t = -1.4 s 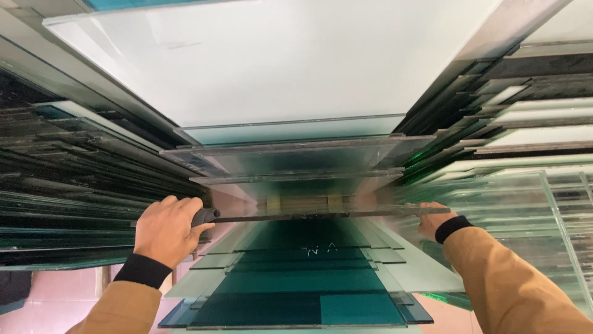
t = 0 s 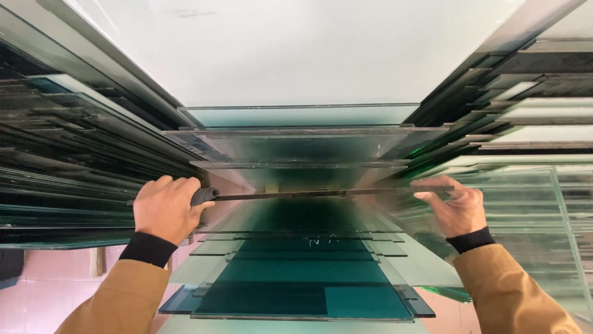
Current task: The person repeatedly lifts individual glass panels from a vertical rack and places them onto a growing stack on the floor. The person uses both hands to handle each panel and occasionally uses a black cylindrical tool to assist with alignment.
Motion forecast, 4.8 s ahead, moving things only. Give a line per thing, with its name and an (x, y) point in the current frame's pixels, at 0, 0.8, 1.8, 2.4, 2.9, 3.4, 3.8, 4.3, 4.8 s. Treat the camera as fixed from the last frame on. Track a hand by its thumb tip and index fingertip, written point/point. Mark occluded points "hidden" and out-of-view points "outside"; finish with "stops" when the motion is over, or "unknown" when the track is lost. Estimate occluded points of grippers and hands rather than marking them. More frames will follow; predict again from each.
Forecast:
black rubber tube: (204, 196) (206, 240) (53, 151) (284, 218) (237, 208) (273, 216) (237, 205) (239, 196) (243, 211)
large clear glass panel: (301, 194) (309, 214) (287, 164) (299, 157) stops
clear glass panel: (304, 219) (304, 219) (304, 219) (318, 212) (311, 207) (309, 203) (307, 199) (304, 195) (303, 173)
left hand: (212, 203)/(189, 202) (190, 245)/(189, 238) (124, 209)/(136, 166) (289, 229)/(278, 216) (259, 215)/(259, 219) (258, 208)/(255, 218) (262, 216)/(257, 224) (266, 205)/(264, 207) (249, 219)/(239, 204)
right hand: (417, 191)/(418, 189) (425, 232)/(423, 222) (389, 230)/(383, 219) (394, 226)/(393, 226) (387, 215)/(389, 224) (381, 216)/(385, 222) (382, 219)/(384, 225) (384, 209)/(386, 214) (351, 237)/(356, 228)

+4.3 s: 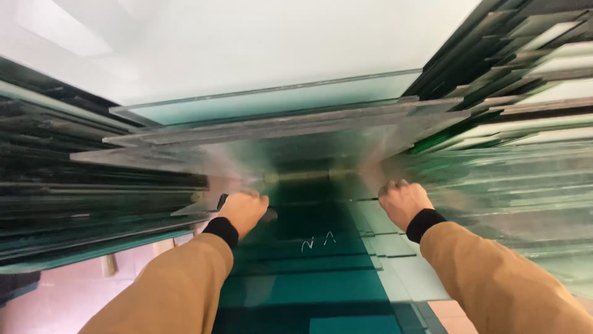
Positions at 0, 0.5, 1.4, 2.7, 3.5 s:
black rubber tube: (224, 201) (228, 219) (232, 227) (248, 192) (89, 243)
clear glass panel: (298, 192) (292, 170) (292, 170) (292, 170) hidden
clear glass panel: (306, 220) (306, 220) (302, 220) (293, 193) (254, 236)
teal glass panel: (302, 260) (302, 260) (302, 260) (302, 260) (278, 266)
left hand: (256, 207)/(254, 210) (235, 230)/(224, 210) (250, 250)/(221, 222) (242, 217)/(240, 190) (96, 272)/(103, 206)
right hand: (392, 201)/(395, 205) (354, 239)/(360, 225) (375, 238)/(372, 231) (357, 200)/(358, 195) (356, 333)/(347, 322)

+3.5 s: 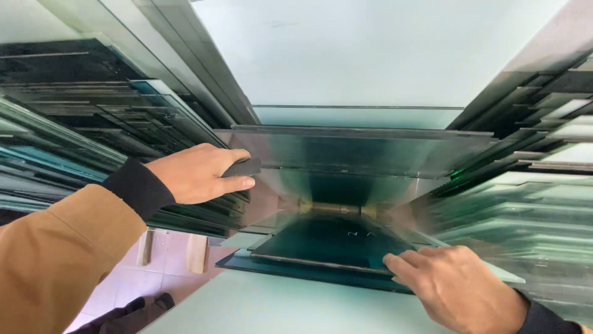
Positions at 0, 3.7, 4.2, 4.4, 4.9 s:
black rubber tube: (243, 168) outside outside outside outside
teal glass panel: (329, 243) outside (559, 288) (547, 281) (528, 274)
left hand: (251, 181)/(248, 152) outside outside outside outside
right hand: (401, 274)/(394, 268) outside outside outside outside

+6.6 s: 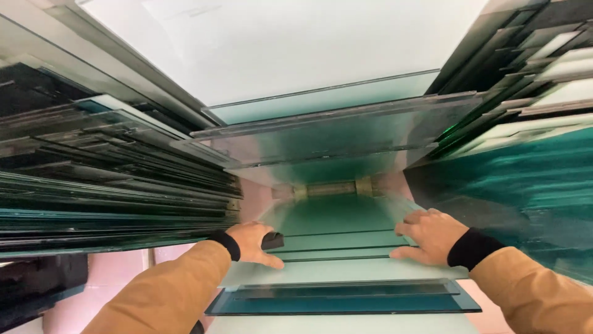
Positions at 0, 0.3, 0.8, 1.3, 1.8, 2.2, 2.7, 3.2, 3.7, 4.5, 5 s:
black rubber tube: (272, 240) (272, 248) (273, 247) (358, 186) (415, 224) (408, 230) (406, 223) (408, 216) (406, 215) (452, 194) (424, 220)
large clear glass panel: (335, 246) (335, 246) (335, 246) (335, 246) (338, 250) (338, 249) (334, 245) (334, 237) (334, 236) (325, 190) (321, 158)
left hand: (286, 267)/(268, 231) (283, 260)/(263, 245) (282, 261)/(267, 240) (367, 163)/(360, 156) (271, 240)/(250, 241) (286, 250)/(257, 247) (282, 239)/(256, 242) (275, 235)/(271, 239) (275, 234)/(271, 235) (253, 217)/(243, 221) (304, 259)/(287, 247)
right hand: (390, 258)/(401, 235) (389, 256)/(397, 233) (390, 258)/(399, 234) (347, 213)/(343, 174) (408, 235)/(420, 234) (391, 244)/(420, 233) (393, 236)/(421, 232) (397, 231)/(407, 241) (394, 226)/(408, 237) (440, 203)/(450, 210) (418, 232)/(433, 232)

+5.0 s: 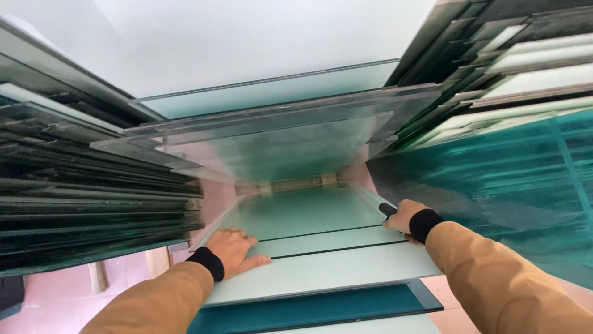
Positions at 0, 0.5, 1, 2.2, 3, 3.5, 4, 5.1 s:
black rubber tube: (388, 211) (398, 210) (400, 210) (413, 198) (520, 264) (481, 239) (490, 259) (494, 267)
clear glass panel: (306, 225) (303, 216) (302, 214) (305, 202) (289, 166) stops
small clear glass panel: (301, 208) (301, 208) (301, 208) (301, 208) (317, 199) (302, 202) (298, 191) (292, 174)
large frosted glass panel: (315, 263) (315, 263) (315, 263) (315, 263) (315, 263) (315, 263) (315, 263) (343, 227)
left hand: (269, 260)/(250, 248) (264, 247)/(247, 239) (231, 244)/(241, 236) (258, 234)/(261, 216) (291, 230)/(278, 211) (288, 227)/(279, 212) (252, 214)/(266, 214) (261, 294)/(261, 260)
right hand: (383, 223)/(397, 222) (380, 213)/(395, 222) (387, 215)/(390, 222) (396, 194)/(400, 205) (484, 262)/(499, 254) (462, 245)/(472, 217) (465, 260)/(482, 240) (468, 248)/(478, 280)

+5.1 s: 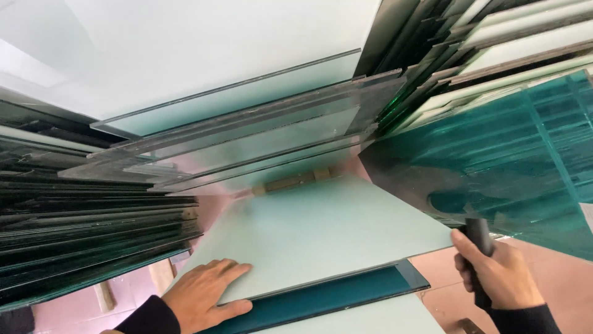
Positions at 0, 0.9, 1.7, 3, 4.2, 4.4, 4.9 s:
black rubber tube: (479, 250) (460, 216) (464, 237) (369, 210) (364, 191) stops
large frosted glass panel: (315, 234) (305, 219) (306, 229) (283, 166) stops
small frosted glass panel: hidden hidden hidden (296, 218) (288, 207) (293, 210) (291, 211)
left hand: (252, 303)/(252, 268) (186, 267)/(199, 264) (197, 284)/(218, 266) (275, 251)/(258, 235) (268, 240)/(254, 233) (247, 242)/(243, 240) (238, 246)/(238, 250)
right hand: (453, 233)/(465, 265) (436, 204)/(439, 208) (444, 223)/(451, 230) (366, 221)/(371, 220) (351, 207)/(365, 213) (353, 211)/(360, 218) (354, 212)/(361, 218)

